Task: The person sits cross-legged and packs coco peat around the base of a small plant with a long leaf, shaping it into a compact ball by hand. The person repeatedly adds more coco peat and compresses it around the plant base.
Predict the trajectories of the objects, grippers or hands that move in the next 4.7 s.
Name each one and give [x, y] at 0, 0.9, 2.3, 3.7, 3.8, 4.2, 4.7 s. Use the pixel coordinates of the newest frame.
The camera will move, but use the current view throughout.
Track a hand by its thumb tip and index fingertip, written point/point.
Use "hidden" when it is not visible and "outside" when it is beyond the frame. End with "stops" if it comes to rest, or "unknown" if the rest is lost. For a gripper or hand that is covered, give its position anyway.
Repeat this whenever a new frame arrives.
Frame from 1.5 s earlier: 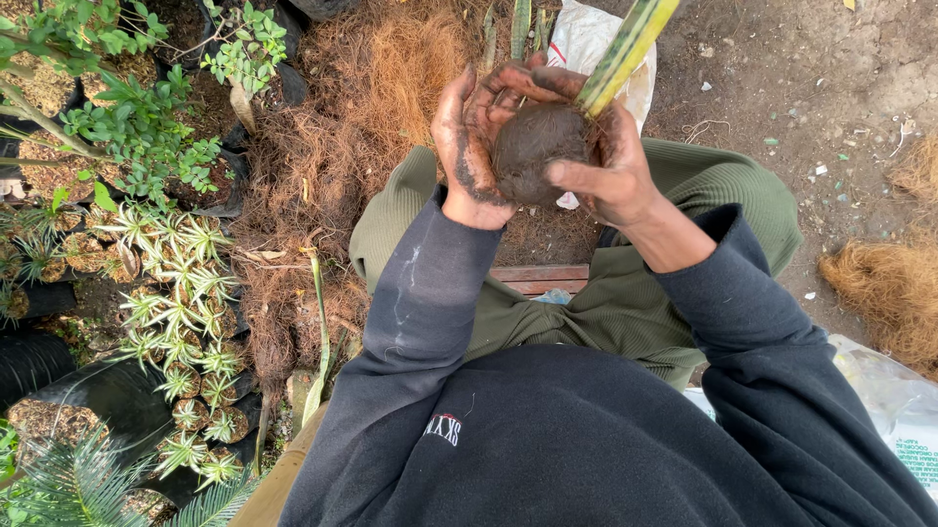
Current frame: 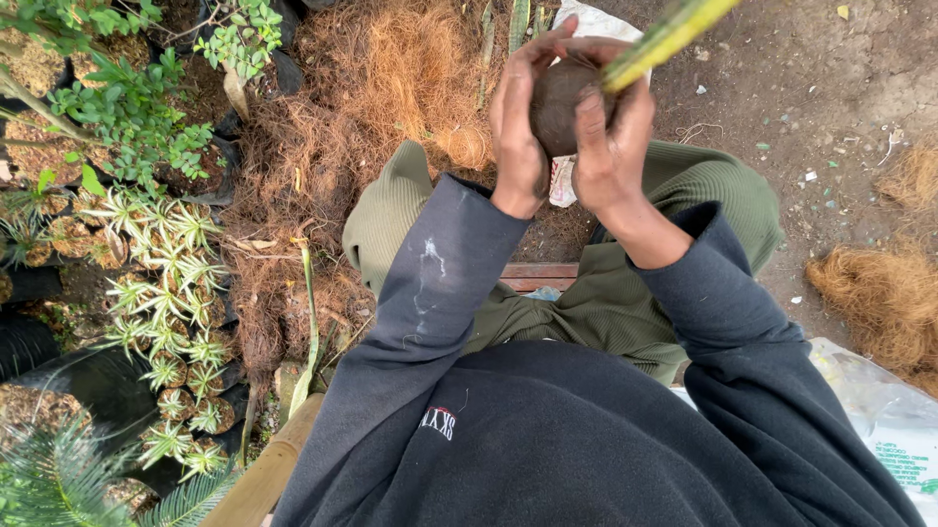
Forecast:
snake plant with a round coco peat ball: [569, 105] [563, 118] [586, 114] [591, 120] [593, 119] [609, 110] [609, 110]
left hand: [514, 68]/[558, 42] [485, 47]/[521, 20] [564, 102]/[518, 22] [616, 142]/[586, 57] [619, 160]/[593, 57] [633, 168]/[592, 60] [626, 163]/[591, 55]
right hand: [586, 98]/[578, 49] [560, 87]/[559, 56] [590, 101]/[600, 38] [690, 83]/[675, 4] [705, 80]/[669, 6] [732, 65]/outside [711, 70]/outside

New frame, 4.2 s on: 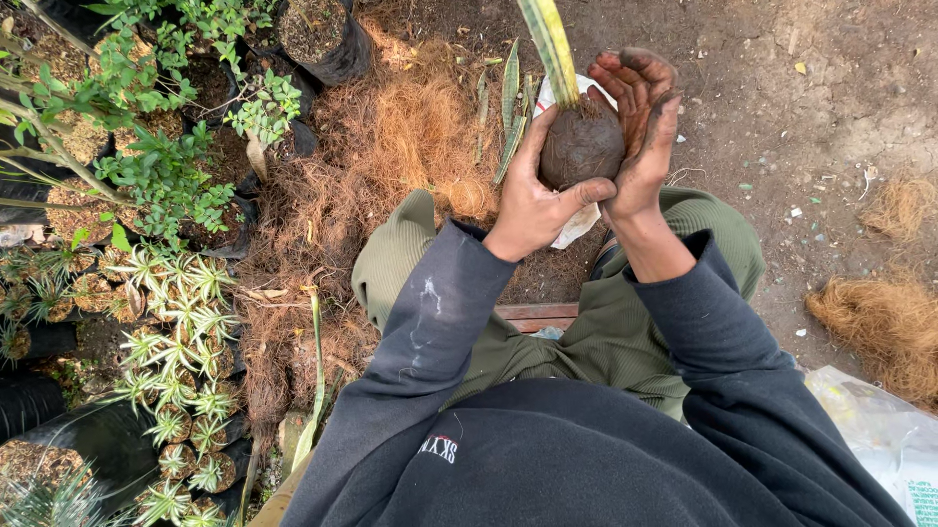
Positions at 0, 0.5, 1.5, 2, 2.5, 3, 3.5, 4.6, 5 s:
snake plant with a round coco peat ball: [582, 143] [582, 143] [582, 137] [577, 143] [581, 146] [601, 144] [618, 127] [617, 120] [610, 121]
left hand: [607, 191]/[566, 104] [600, 185]/[564, 100] [582, 162]/[559, 89] [567, 148]/[539, 85] [566, 150]/[530, 79] [574, 159]/[539, 81] [609, 188]/[585, 100] [572, 147]/[573, 105] [574, 142]/[572, 103]
right hand: [677, 100]/[628, 53] [662, 105]/[617, 51] [651, 120]/[606, 56] [650, 113]/[615, 55] [651, 108]/[620, 62] [686, 104]/[643, 57] [713, 82]/[657, 55] [707, 59]/[617, 73] [682, 59]/[612, 71]

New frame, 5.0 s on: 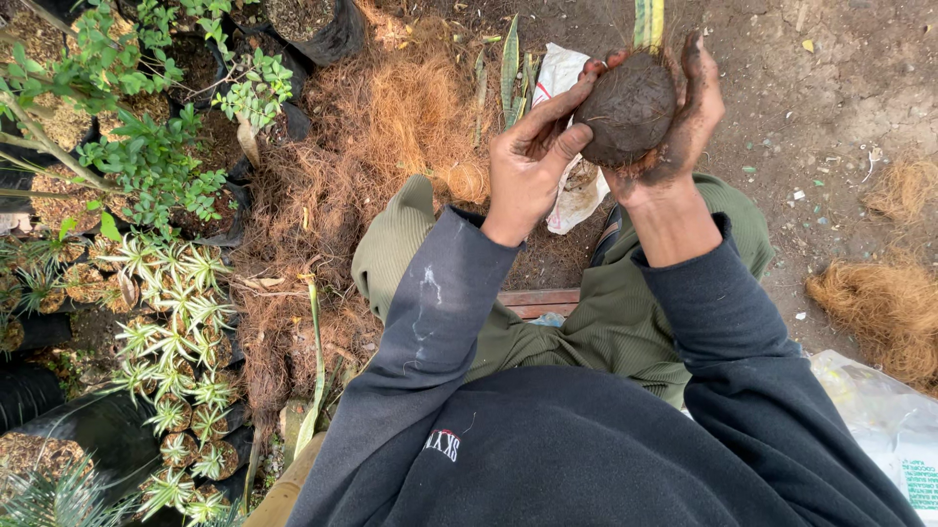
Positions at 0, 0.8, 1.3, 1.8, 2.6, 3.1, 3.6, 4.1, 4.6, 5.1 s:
snake plant with a round coco peat ball: [626, 107] [641, 109] [637, 108] [637, 101] [627, 106] [618, 101] [634, 97] [631, 97] [621, 99] [601, 93]
left hand: [586, 129]/[584, 87] [630, 177]/[607, 94] [626, 169]/[597, 104] [628, 172]/[603, 90] [616, 162]/[589, 92] [613, 147]/[579, 100] [619, 151]/[600, 80] [622, 156]/[602, 79] [615, 147]/[590, 71] [591, 129]/[556, 76]
right hand: [707, 40]/[630, 53] [721, 40]/[644, 49] [714, 46]/[650, 44] [717, 36]/[655, 40] [707, 52]/[653, 38] [692, 48]/[657, 20] [711, 37]/[654, 33] [694, 41]/[641, 43] [698, 45]/[636, 46] [679, 69]/[666, 43]

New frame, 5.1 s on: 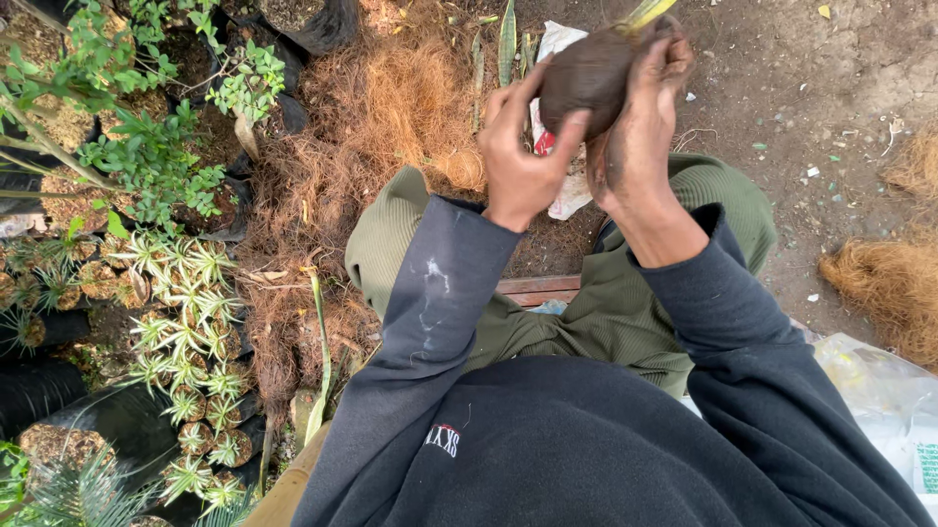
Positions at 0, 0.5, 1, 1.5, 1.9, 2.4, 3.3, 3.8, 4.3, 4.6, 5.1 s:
snake plant with a round coco peat ball: [588, 82] [603, 94] [587, 90] [599, 101] [596, 94] [593, 115] [556, 124] [576, 126] [585, 122] [589, 117] [583, 121]
left hand: [579, 120]/[540, 66] [619, 163]/[594, 78] [595, 156]/[577, 81] [586, 153]/[584, 90] [579, 143]/[575, 88] [576, 166]/[568, 82] [598, 211]/[564, 63] [563, 157]/[531, 62] [586, 145]/[548, 65] [590, 134]/[533, 49] [586, 143]/[553, 65]
right hand: [666, 54]/[654, 26] [660, 46]/[645, 25] [646, 46]/[644, 16] [649, 44]/[645, 19] [641, 40]/[645, 16] [618, 61]/[641, 17] [606, 74]/[576, 35] [644, 65]/[598, 35] [651, 67]/[628, 32] [663, 57]/[631, 32] [652, 71]/[633, 34]

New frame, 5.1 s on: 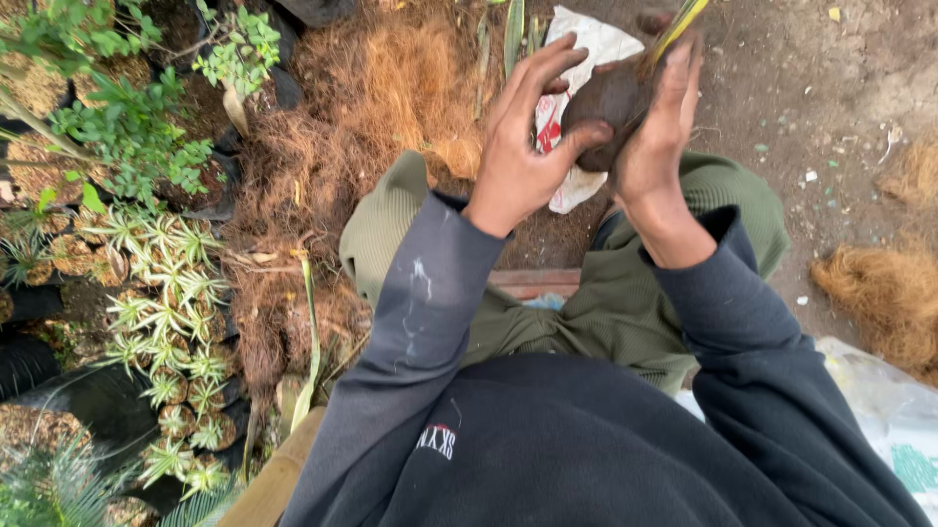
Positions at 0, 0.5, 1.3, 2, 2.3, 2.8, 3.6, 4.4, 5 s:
snake plant with a round coco peat ball: [607, 111] [592, 113] [559, 141] [564, 138] [558, 142] [556, 112] [564, 129] [556, 141] [561, 147]
left hand: [611, 136]/[582, 48] [607, 125]/[566, 38] [526, 85]/[541, 59] [550, 93]/[576, 95] [551, 83]/[570, 95] [511, 80]/[542, 30] [530, 128]/[569, 59] [503, 107]/[571, 66] [517, 123]/[575, 75]
right hand: [686, 62]/[665, 19] [676, 62]/[626, 25] [582, 120]/[563, 69] [602, 102]/[673, 35] [665, 83]/[678, 21] [549, 146]/[621, 32] [539, 170]/[620, 56] [525, 174]/[548, 91] [551, 164]/[545, 97]

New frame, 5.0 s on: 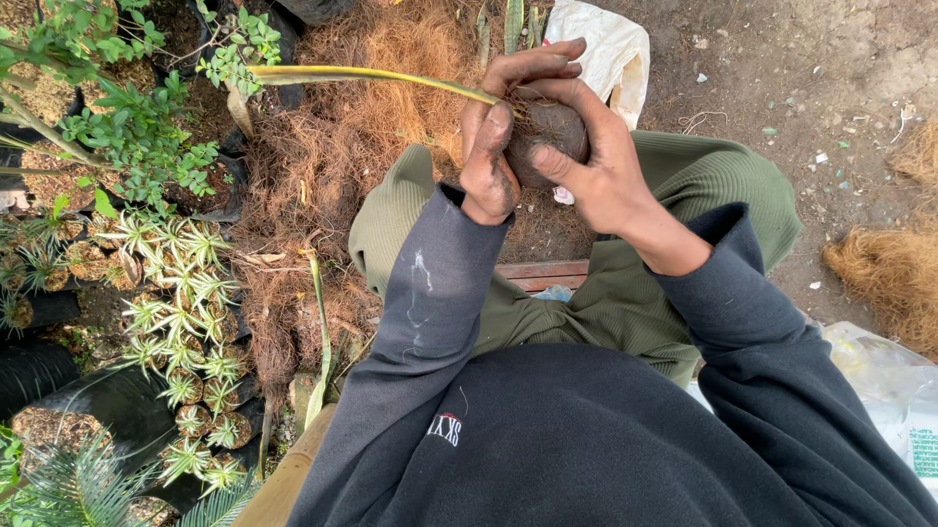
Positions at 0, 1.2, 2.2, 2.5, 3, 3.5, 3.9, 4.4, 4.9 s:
snake plant with a round coco peat ball: [545, 142] [537, 143] [529, 147] [530, 145] [535, 150] [540, 154] [542, 156] [553, 151] [566, 140]
left hand: [498, 119]/[556, 70] [487, 98]/[558, 90] [482, 89]/[551, 83] [486, 90]/[551, 80] [483, 102]/[551, 81] [495, 113]/[564, 103] [505, 109]/[553, 123] [551, 90]/[553, 128] [590, 128]/[593, 102]
right hand: [535, 159]/[530, 93] [546, 166]/[531, 95] [567, 115]/[532, 85] [568, 107]/[531, 86] [615, 96]/[525, 99] [584, 136]/[542, 86] [605, 111]/[576, 62] [629, 93]/[597, 56] [630, 67]/[593, 63]

